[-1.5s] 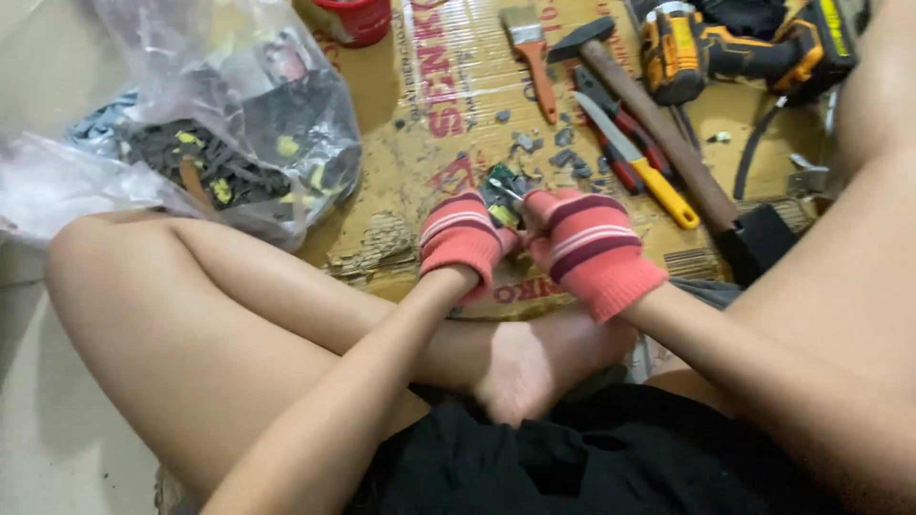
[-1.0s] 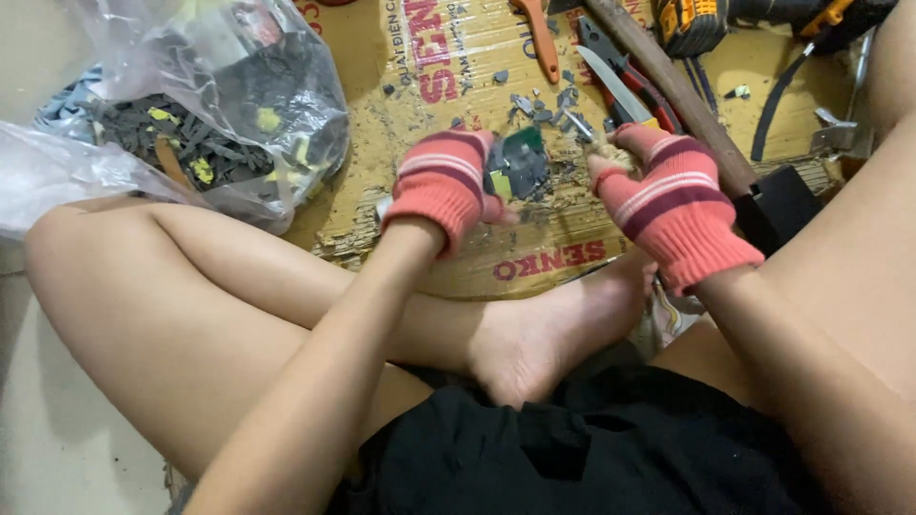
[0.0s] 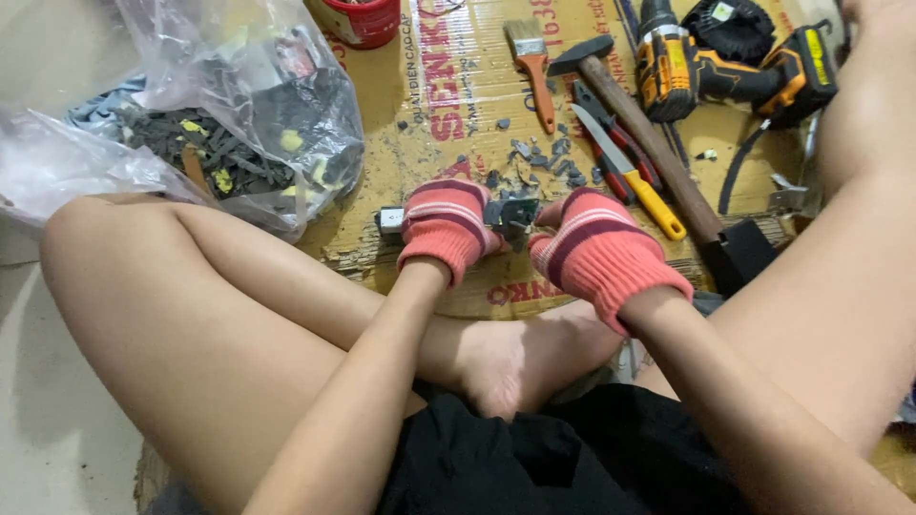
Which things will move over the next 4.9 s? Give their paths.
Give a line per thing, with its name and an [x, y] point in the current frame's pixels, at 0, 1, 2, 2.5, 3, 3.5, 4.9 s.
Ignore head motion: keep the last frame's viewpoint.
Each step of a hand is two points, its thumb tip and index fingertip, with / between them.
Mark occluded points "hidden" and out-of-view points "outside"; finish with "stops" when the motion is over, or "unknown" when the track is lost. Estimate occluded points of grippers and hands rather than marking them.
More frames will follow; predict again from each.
small screwdriver: [541, 235] [522, 255] [532, 224] [531, 224] [528, 231] [520, 241] [548, 231]
left hand: [508, 232]/[489, 196] [505, 226]/[480, 195] [519, 216]/[490, 183] [525, 214]/[495, 179] [523, 207]/[490, 172] [519, 202]/[484, 173] [518, 219]/[477, 190]
right hand: [538, 223]/[535, 214] [597, 245]/[527, 238] [534, 219]/[543, 208] [537, 213]/[548, 200] [524, 237]/[534, 222] [514, 247]/[523, 235] [562, 230]/[555, 225]

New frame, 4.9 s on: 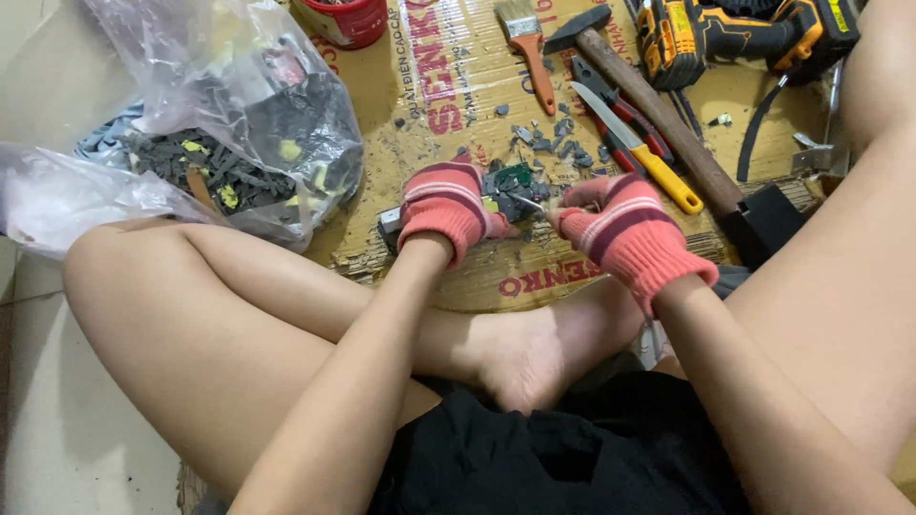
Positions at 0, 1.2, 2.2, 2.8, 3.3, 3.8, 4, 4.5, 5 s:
small screwdriver: [551, 215] [540, 225] [539, 214] [533, 215] [527, 226] [521, 230] [521, 230] [582, 215] [539, 216]
left hand: [519, 205]/[476, 179] [519, 226]/[472, 192] [519, 234]/[482, 195] [518, 235]/[481, 194] [515, 228]/[476, 186] [510, 215]/[472, 173] [512, 211]/[472, 168] [511, 217]/[468, 174] [519, 239]/[474, 193]
right hand: [565, 213]/[559, 208] [554, 233]/[545, 218] [541, 220]/[542, 214] [538, 233]/[535, 214] [526, 231]/[526, 217] [515, 239]/[518, 222] [513, 246]/[516, 228] [570, 229]/[574, 204] [539, 234]/[539, 212]

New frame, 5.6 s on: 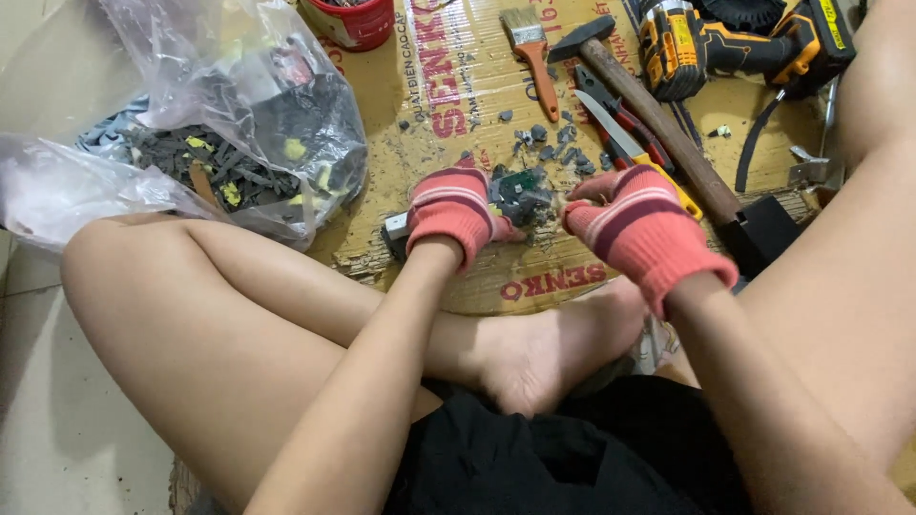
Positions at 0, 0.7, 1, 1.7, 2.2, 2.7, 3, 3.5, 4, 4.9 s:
small screwdriver: [570, 209] [560, 213] [564, 214] [549, 216] [534, 223] [554, 210] [543, 206] [519, 201] [640, 191] [619, 190]
left hand: [521, 230]/[476, 182] [522, 227]/[480, 186] [528, 231]/[487, 185] [534, 225]/[488, 174] [526, 219]/[479, 169] [526, 231]/[478, 181] [531, 232]/[481, 178] [521, 226]/[465, 171] [542, 217]/[508, 161] [437, 52]/[438, 52]
right hand: [573, 219]/[564, 202] [562, 221]/[559, 210] [560, 221]/[558, 210] [545, 221]/[549, 205] [533, 239]/[530, 226] [560, 223]/[552, 206] [541, 218]/[537, 197] [519, 203]/[521, 191] [632, 202]/[639, 186] [622, 198]/[621, 188]

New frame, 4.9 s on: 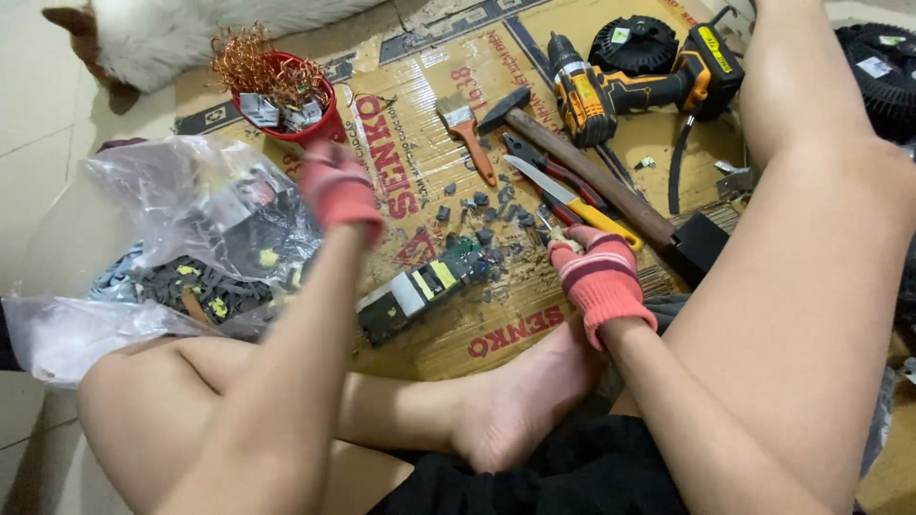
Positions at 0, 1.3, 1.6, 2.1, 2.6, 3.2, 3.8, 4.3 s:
small screwdriver: [558, 237] [506, 285] [507, 285] [500, 272] [474, 259] [493, 265] [510, 270] [503, 246]
left hand: [370, 159]/[370, 159] [454, 295]/[409, 259] [454, 292]/[414, 266] [433, 255]/[424, 257] [436, 257]/[425, 259] [432, 253]/[424, 260] [425, 257]/[418, 260] [426, 261]/[418, 256]
right hand: [559, 245]/[562, 233] [518, 289]/[514, 281] [519, 285]/[510, 287] [507, 273]/[507, 273] [474, 249]/[484, 238] [467, 280]/[484, 258] [505, 276]/[503, 262] [512, 253]/[506, 239]

